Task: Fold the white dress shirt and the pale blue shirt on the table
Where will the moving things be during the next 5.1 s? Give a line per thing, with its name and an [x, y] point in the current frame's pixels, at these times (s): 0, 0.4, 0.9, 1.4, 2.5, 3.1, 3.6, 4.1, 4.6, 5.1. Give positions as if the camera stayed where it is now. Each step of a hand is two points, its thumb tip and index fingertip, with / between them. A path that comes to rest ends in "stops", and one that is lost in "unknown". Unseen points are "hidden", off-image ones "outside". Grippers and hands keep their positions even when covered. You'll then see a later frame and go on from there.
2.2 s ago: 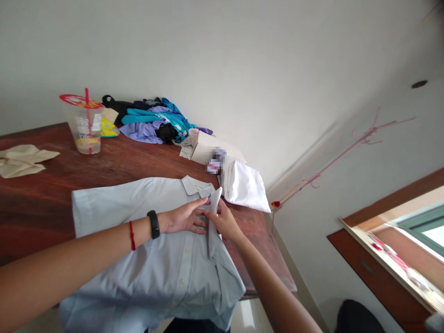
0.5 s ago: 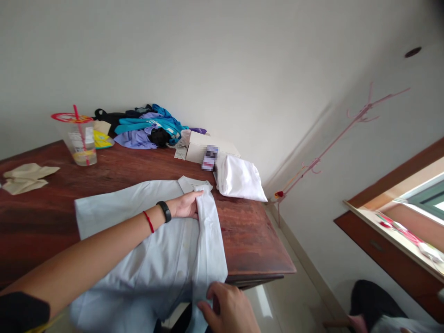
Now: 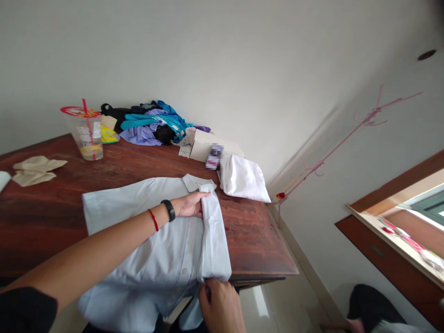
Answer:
pale blue short-sleeved shirt: [169, 248] [170, 248] [169, 247] [169, 246] [168, 244] [174, 235] [174, 233] [174, 232] [173, 235] [176, 239]
left hand: [212, 194]/[214, 202] [213, 197]/[215, 203] [214, 197]/[216, 203] [209, 191]/[213, 202] [216, 184]/[216, 196] [207, 190]/[213, 187] [204, 189]/[211, 187] [203, 193]/[211, 191] [203, 195]/[211, 194] [210, 203]/[209, 206]
right hand: [206, 286]/[202, 295] [200, 297]/[204, 313] [196, 291]/[202, 310] [193, 299]/[192, 308] [208, 212]/[204, 213] [206, 205]/[200, 207] [204, 204]/[200, 203] [206, 201]/[201, 196] [206, 203]/[202, 201] [205, 203]/[203, 201]

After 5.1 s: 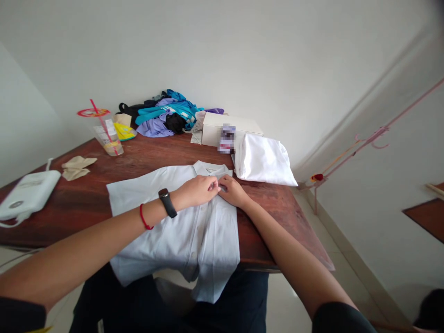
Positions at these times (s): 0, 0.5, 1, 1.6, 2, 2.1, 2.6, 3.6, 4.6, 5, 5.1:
left hand: [217, 189]/[216, 193] [198, 299]/[195, 282] [197, 282]/[193, 292] [205, 305]/[210, 311] [233, 244]/[232, 217] [230, 237]/[228, 212] [212, 203]/[219, 199] [216, 171]/[213, 175] [216, 166]/[214, 174] [218, 171]/[218, 170] [218, 172]/[218, 169]
right hand: [216, 190]/[213, 188] [212, 211]/[207, 204] [214, 207]/[215, 207] [212, 192]/[207, 183] [214, 190]/[212, 178] [213, 191]/[213, 177] [215, 189]/[217, 176] [215, 190]/[222, 172] [215, 189]/[219, 176] stops

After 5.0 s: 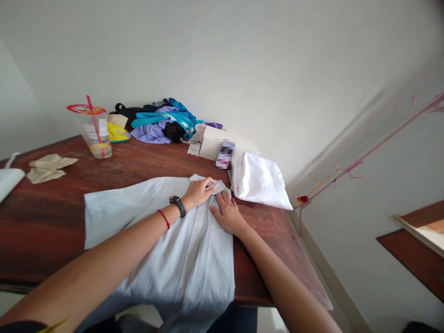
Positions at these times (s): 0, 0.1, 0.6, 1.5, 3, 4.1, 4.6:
pale blue short-sleeved shirt: [175, 248] [175, 248] [175, 248] [175, 248] [174, 247] [167, 255] [166, 261]
right hand: [211, 207]/[215, 193] [212, 207]/[215, 192] [214, 206]/[216, 196] [217, 204]/[215, 201] [212, 209]/[210, 211] stops

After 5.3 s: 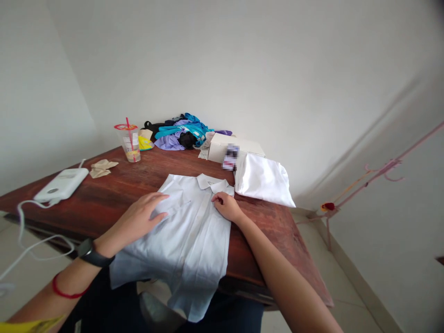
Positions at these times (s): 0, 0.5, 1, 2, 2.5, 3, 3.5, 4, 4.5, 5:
pale blue short-sleeved shirt: [182, 235] [180, 231] [184, 229] [192, 234] [192, 234] [186, 236] [183, 238] [192, 236] stops
left hand: [167, 214]/[168, 198] [145, 204]/[137, 195] [160, 204]/[163, 188] [187, 208]/[204, 197] [189, 211]/[199, 188] [128, 247]/[120, 232] [130, 253]/[129, 234] [158, 284]/[173, 287] [165, 291]/[159, 296] [176, 278]/[174, 292]
right hand: [217, 203]/[212, 203] [217, 203]/[212, 203] [217, 203]/[212, 203] [216, 203]/[212, 202] [215, 202]/[210, 201] [198, 205]/[194, 190] [191, 198]/[189, 199] [196, 191]/[199, 193] [195, 194]/[197, 189] [197, 196]/[198, 187]

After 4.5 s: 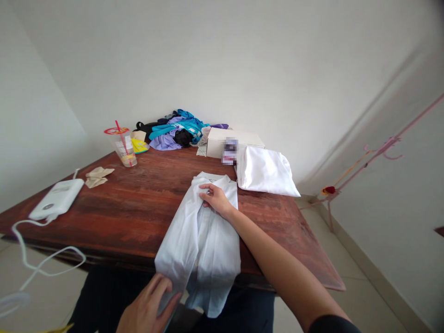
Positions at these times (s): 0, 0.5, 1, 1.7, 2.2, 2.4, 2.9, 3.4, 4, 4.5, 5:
left hand: [179, 293]/[174, 299] [189, 279]/[188, 291] [199, 290]/[195, 298] unknown
right hand: [198, 194]/[200, 188] [200, 195]/[200, 186] [201, 194]/[200, 185] [201, 195]/[199, 185] [200, 198]/[195, 198] [199, 198]/[195, 196] [200, 193]/[200, 188] [199, 194]/[199, 188] [199, 194]/[198, 190] stops

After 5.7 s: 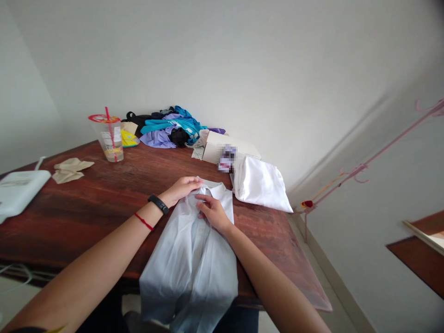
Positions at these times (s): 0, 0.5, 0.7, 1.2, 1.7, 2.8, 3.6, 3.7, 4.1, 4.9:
pale blue short-sleeved shirt: [192, 252] [192, 253] [192, 253] [192, 253] [193, 253] [194, 251] [201, 253] [199, 253] [200, 249] [181, 242]
left hand: [203, 184]/[205, 184] [201, 188]/[208, 190] [202, 187]/[207, 191] [207, 192]/[205, 190] [204, 192]/[204, 192] [200, 205]/[204, 189] [208, 204]/[213, 193] [213, 191]/[216, 190] [221, 193]/[214, 199] [189, 167]/[182, 168]
right hand: [195, 203]/[193, 197] [198, 202]/[198, 191] [200, 200]/[200, 191] [208, 199]/[206, 199] [197, 211]/[199, 213] [196, 217]/[199, 220] [219, 187]/[214, 201] [222, 186]/[216, 202] [225, 185]/[220, 202] [221, 187]/[217, 203]

